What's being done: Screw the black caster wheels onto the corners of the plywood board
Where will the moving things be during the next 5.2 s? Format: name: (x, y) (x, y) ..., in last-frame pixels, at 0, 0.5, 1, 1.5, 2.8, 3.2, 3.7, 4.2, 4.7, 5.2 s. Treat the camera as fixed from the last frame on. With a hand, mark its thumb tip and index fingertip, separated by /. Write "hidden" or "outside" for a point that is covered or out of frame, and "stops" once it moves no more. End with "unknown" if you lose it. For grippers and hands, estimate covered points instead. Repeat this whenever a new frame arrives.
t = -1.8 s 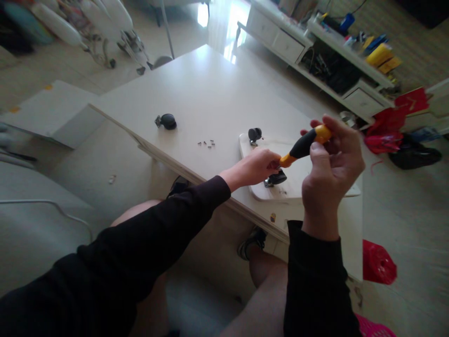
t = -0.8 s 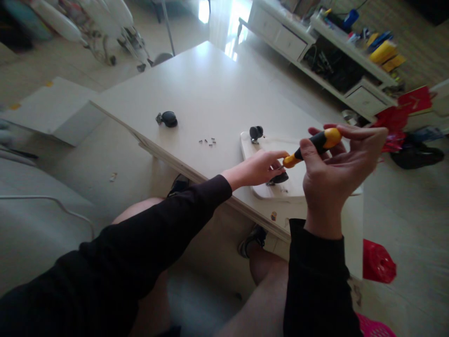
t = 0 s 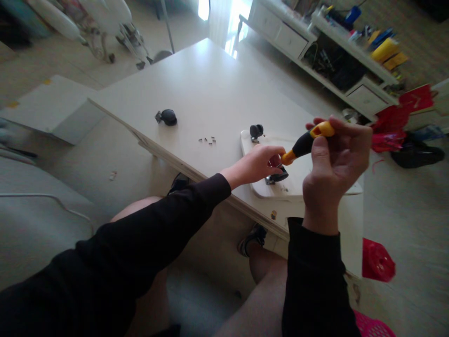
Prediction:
yellow and black screwdriver: (302, 146) (304, 147) (304, 146) (305, 147) (329, 181) stops
small metal screw: hidden hidden hidden hidden hidden hidden (203, 141) (242, 154) (265, 160) (272, 162)
left hand: (279, 171)/(283, 165) (278, 170)/(286, 162) (279, 171)/(284, 161) (278, 169)/(285, 162) (195, 133)/(197, 131) (201, 145)/(202, 144) (201, 146)/(202, 147) (243, 154)/(242, 155) (270, 161)/(263, 158) (274, 168)/(266, 160)
right hand: (316, 137)/(327, 125) (319, 140)/(333, 136) (302, 138)/(335, 138) (304, 140)/(332, 128) (348, 183)/(359, 189) (351, 182)/(358, 187) (353, 183)/(356, 189) (354, 183)/(354, 188) (352, 180)/(355, 186) (355, 181)/(361, 187)

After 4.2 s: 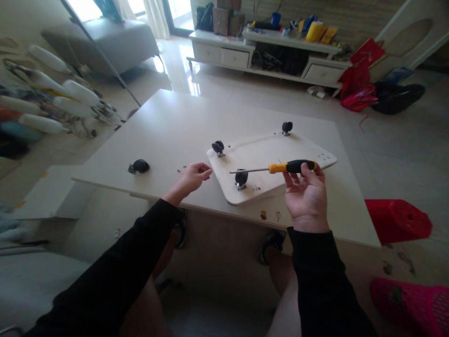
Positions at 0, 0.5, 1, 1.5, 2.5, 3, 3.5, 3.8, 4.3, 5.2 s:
yellow and black screwdriver: (286, 168) (283, 165) (285, 165) (284, 166) (279, 163) (270, 162) (248, 150) (241, 151) (238, 153) (238, 155)
small metal screw: (211, 171) (228, 170) (232, 171) (232, 173) (245, 186) (240, 188) hidden hidden hidden hidden
left hand: (212, 171)/(211, 173) (233, 170)/(227, 169) (234, 176)/(228, 170) (236, 178)/(229, 172) (237, 178)/(236, 176) (237, 179)/(237, 177) (246, 182)/(243, 177) stops
right hand: (302, 162)/(312, 165) (298, 161)/(311, 163) (300, 161)/(316, 162) (299, 159)/(314, 163) (280, 160)/(305, 142) (268, 160)/(292, 138) (239, 154)/(257, 129) (245, 140)/(250, 129) (246, 141)/(245, 134) (243, 150)/(247, 135)

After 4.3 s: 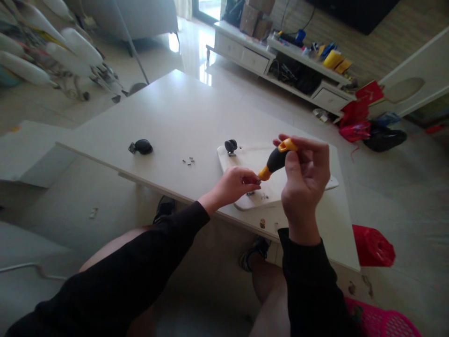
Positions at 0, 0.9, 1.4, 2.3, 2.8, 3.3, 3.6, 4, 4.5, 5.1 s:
right hand: (289, 152)/(289, 143) (284, 159)/(290, 146) (287, 162)/(290, 147) (285, 159)/(290, 145) (289, 164)/(296, 148) (277, 163)/(289, 145) (275, 162)/(285, 145) (274, 161)/(287, 145) (279, 160)/(289, 145) (266, 164)/(289, 151)

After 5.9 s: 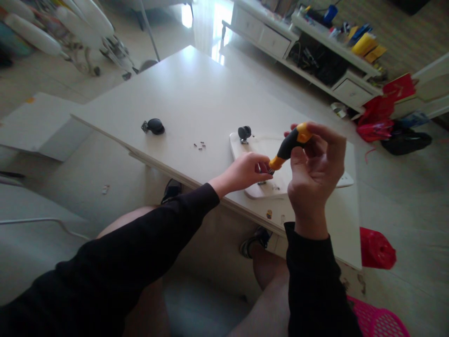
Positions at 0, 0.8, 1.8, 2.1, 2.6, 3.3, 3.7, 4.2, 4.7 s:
yellow and black screwdriver: (286, 149) (290, 150) (288, 148) (289, 150) (289, 148) (293, 150) (300, 153) (335, 180) (312, 206)
left hand: (272, 177)/(271, 174) (271, 179)/(269, 176) (267, 177)/(272, 168) (269, 177)/(269, 174) (269, 175)/(265, 176) (261, 176)/(272, 172) (254, 163)/(261, 158) (246, 174)/(238, 165) (251, 188)/(246, 182)
right hand: (290, 150)/(305, 129) (294, 149)/(310, 126) (291, 149)/(312, 131) (282, 146)/(310, 128) (298, 150)/(311, 120) (291, 145)/(316, 121) (290, 148)/(329, 129) (354, 170)/(366, 167) (322, 184)/(329, 195)

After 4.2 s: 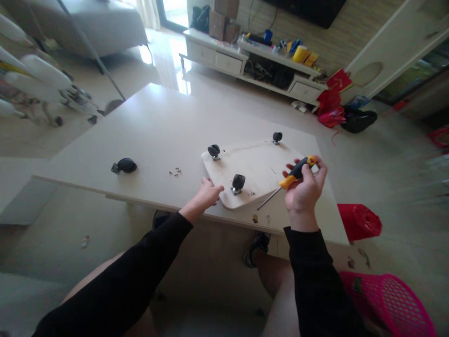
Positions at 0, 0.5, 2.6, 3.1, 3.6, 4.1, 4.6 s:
yellow and black screwdriver: (293, 175) (289, 200) hidden (214, 230) (183, 246) (191, 243) (194, 242)
plywood board: (257, 168) (259, 169) (248, 172) (234, 169) (224, 163) stops
black caster wheel: (238, 183) (234, 183) (206, 134) (203, 125) (202, 117) stops
left hand: (223, 187)/(214, 181) (231, 199)/(224, 195) (221, 188)/(222, 177) (205, 175)/(206, 168) (123, 174)/(114, 161) (124, 176)/(124, 176) (123, 173)/(120, 171)
right hand: (302, 164)/(312, 158) (290, 179)/(300, 187) unknown

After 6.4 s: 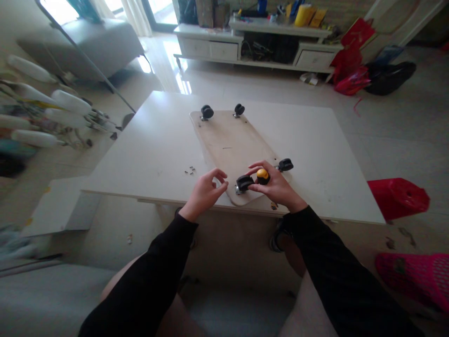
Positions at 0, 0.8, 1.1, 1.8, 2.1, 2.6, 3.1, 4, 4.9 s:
yellow and black screwdriver: (263, 178) (265, 177) (267, 178) (265, 178) (264, 178) (264, 179) (264, 179) (263, 179) (292, 175)
left hand: (228, 183)/(226, 180) (238, 194)/(237, 186) (237, 195)/(237, 187) (236, 195)/(238, 189) (236, 195)/(237, 189) (236, 195)/(237, 189) (236, 195)/(237, 189) (236, 196)/(237, 188) (178, 169)/(181, 167)
right hand: (247, 187)/(248, 170) (245, 186)/(251, 168) (248, 185)/(253, 169) (249, 187)/(249, 173) (248, 188)/(248, 174) (249, 189)/(247, 175) (247, 190)/(247, 175) (246, 190)/(247, 175) (284, 163)/(285, 151)

